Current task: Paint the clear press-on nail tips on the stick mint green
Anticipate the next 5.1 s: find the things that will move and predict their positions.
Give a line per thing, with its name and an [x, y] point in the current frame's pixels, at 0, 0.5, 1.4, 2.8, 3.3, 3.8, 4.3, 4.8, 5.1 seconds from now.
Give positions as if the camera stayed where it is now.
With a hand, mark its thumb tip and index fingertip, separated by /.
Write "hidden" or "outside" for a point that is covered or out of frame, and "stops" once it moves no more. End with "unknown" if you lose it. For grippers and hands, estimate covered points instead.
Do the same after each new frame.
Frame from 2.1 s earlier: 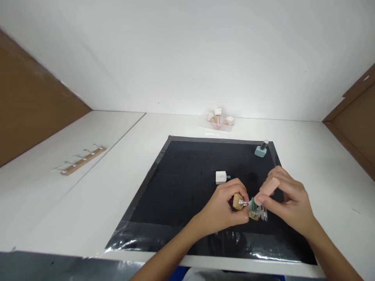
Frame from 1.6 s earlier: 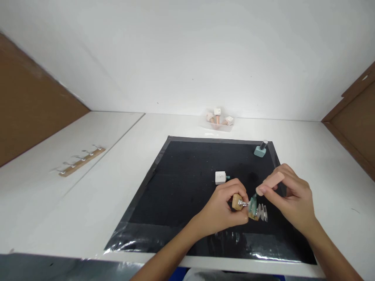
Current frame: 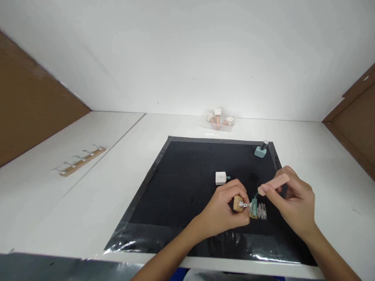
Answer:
wooden stick with press-on nail tips: [248, 208] [248, 208] [252, 215] [262, 222] stops
pink-handled nail polish brush: [272, 185] [271, 195] [272, 197] [284, 193] [291, 197] [286, 198] [288, 200] [292, 198] [287, 206]
left hand: [245, 209]/[246, 209] [245, 209]/[246, 209] [245, 215]/[245, 211] [260, 218]/[248, 213] [260, 214]/[248, 211] [258, 217]/[248, 212] [261, 223]/[247, 211] [259, 212]/[246, 209] [259, 212]/[245, 208]
right hand: [262, 182]/[268, 198] [257, 192]/[267, 208] [263, 202]/[267, 210] [275, 196]/[275, 205] [286, 202]/[280, 209] [279, 203]/[277, 209] [289, 211]/[279, 211] [289, 201]/[280, 204] [277, 209]/[270, 218]

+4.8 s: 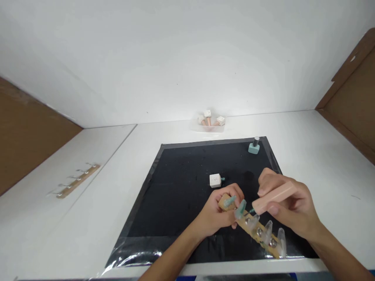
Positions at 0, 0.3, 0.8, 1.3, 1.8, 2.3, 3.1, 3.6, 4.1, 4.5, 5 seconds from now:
pink-handled nail polish brush: [271, 199] [267, 208] [272, 211] [267, 213] [272, 203] [268, 210] [267, 193] [269, 206] [266, 200] [270, 199] [277, 205]
left hand: [246, 215]/[236, 212] [246, 214]/[235, 211] [246, 213]/[237, 211] [245, 215]/[236, 213] [246, 217]/[237, 215] [250, 229]/[238, 216] [244, 226]/[239, 217] [241, 228]/[238, 219] [242, 226]/[239, 219] [244, 227]/[239, 218] [248, 227]/[238, 217]
right hand: [267, 203]/[260, 207] [257, 212]/[249, 224] [263, 219]/[252, 227] [265, 217]/[253, 220] [265, 208]/[256, 218] [266, 214]/[260, 226] [258, 195]/[256, 207] [261, 211]/[260, 222] [257, 201]/[257, 215] [260, 202]/[261, 219] [265, 209]/[260, 221]

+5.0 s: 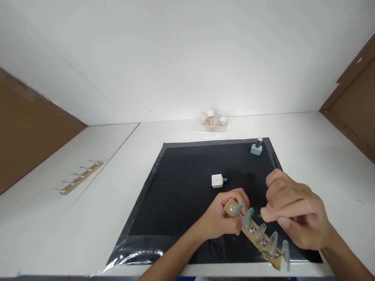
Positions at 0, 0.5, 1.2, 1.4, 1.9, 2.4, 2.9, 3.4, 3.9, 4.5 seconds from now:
wooden stick with press-on nail tips: [254, 231] [249, 231] [245, 231] [246, 230] [246, 232] [247, 208] [239, 200] [247, 210] [246, 210] [244, 209]
pink-handled nail polish brush: [282, 210] [272, 215] [275, 206] [266, 211] [267, 208] [282, 176] [277, 195] [271, 205] [275, 212] [273, 210]
left hand: [250, 231]/[241, 220] [248, 221]/[238, 215] [242, 217]/[236, 214] [246, 217]/[239, 213] [244, 218]/[239, 214] [243, 206]/[234, 203] [231, 200]/[232, 203] [239, 213]/[241, 212] [240, 211]/[242, 211] [242, 211]/[245, 213]
right hand: [270, 213]/[265, 227] [261, 215]/[259, 225] [263, 204]/[258, 214] [256, 210]/[253, 216] [257, 210]/[255, 220] [280, 179]/[274, 177] [275, 190]/[268, 197] [261, 196]/[267, 211] [263, 203]/[270, 217] [264, 197]/[273, 215]

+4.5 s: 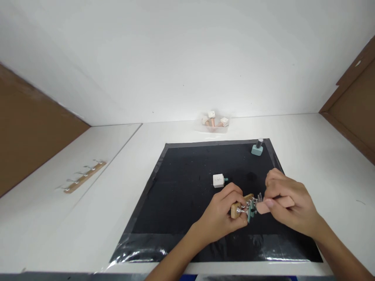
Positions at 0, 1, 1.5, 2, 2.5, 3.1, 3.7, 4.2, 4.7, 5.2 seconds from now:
wooden stick with press-on nail tips: [245, 206] [245, 205] [245, 205] [246, 208] [253, 218] [254, 220] [254, 219] [254, 215] [241, 196] [233, 200]
pink-handled nail polish brush: [273, 205] [273, 204] [271, 203] [271, 196] [274, 191] [275, 201] [280, 200] [271, 193] [267, 171] [261, 180]
left hand: [243, 208]/[247, 209] [244, 208]/[247, 209] [243, 208]/[246, 209] [240, 210]/[244, 211] [243, 216]/[241, 215] [249, 217]/[241, 213] [251, 217]/[241, 212] [252, 215]/[242, 209] [234, 197]/[226, 193] [229, 211]/[217, 197]
right hand: [264, 192]/[274, 210] [263, 192]/[271, 210] [261, 192]/[269, 209] [264, 186]/[269, 201] [269, 181]/[271, 195] [269, 191]/[269, 202] [279, 191]/[273, 201] [265, 186]/[264, 197] [265, 167]/[253, 168] [256, 178]/[247, 180]

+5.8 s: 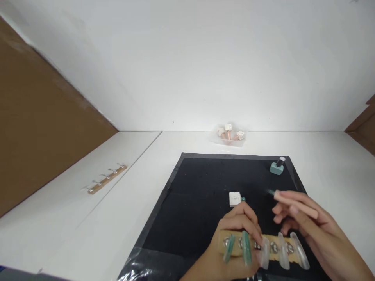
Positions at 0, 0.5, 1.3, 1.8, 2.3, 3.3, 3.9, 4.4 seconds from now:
wooden stick with press-on nail tips: [263, 247] [262, 238] [265, 240] [262, 238] [261, 237] [268, 242] stops
pink-handled nail polish brush: [293, 204] [299, 243] [309, 227] [327, 226] [353, 235] [303, 231] [294, 226] [294, 230]
left hand: [266, 256]/[258, 255] [264, 247]/[259, 245] [272, 250]/[259, 244] [271, 248]/[259, 242] [268, 245]/[260, 239] [279, 257]/[265, 244] [280, 254]/[262, 241] [280, 253]/[262, 240]
right hand: [289, 207]/[275, 199] [286, 258]/[281, 269] [297, 234]/[287, 233] [312, 229]/[299, 229] [343, 242]/[324, 242] [306, 219]/[296, 226] [295, 218]/[290, 223] [291, 227]/[289, 229]

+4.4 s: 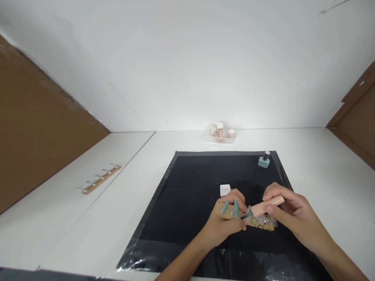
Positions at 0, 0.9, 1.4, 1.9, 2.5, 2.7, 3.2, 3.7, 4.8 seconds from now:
pink-handled nail polish brush: [265, 206] [269, 214] [268, 215] [283, 202] [283, 217] [280, 208] [281, 203] [269, 208] [269, 215]
left hand: [255, 225]/[243, 218] [254, 222]/[241, 216] [251, 220]/[239, 217] [251, 224]/[245, 222] [254, 231]/[249, 227] [254, 230]/[249, 228] [252, 226]/[247, 225] [247, 220]/[240, 219] [247, 221]/[239, 220]
right hand: [263, 203]/[263, 206] [266, 214]/[275, 225] [267, 215]/[272, 227] [284, 200]/[281, 203] [276, 210]/[282, 218] [274, 203]/[281, 212] [278, 197]/[277, 202] [268, 207]/[267, 213] [267, 214]/[266, 224]

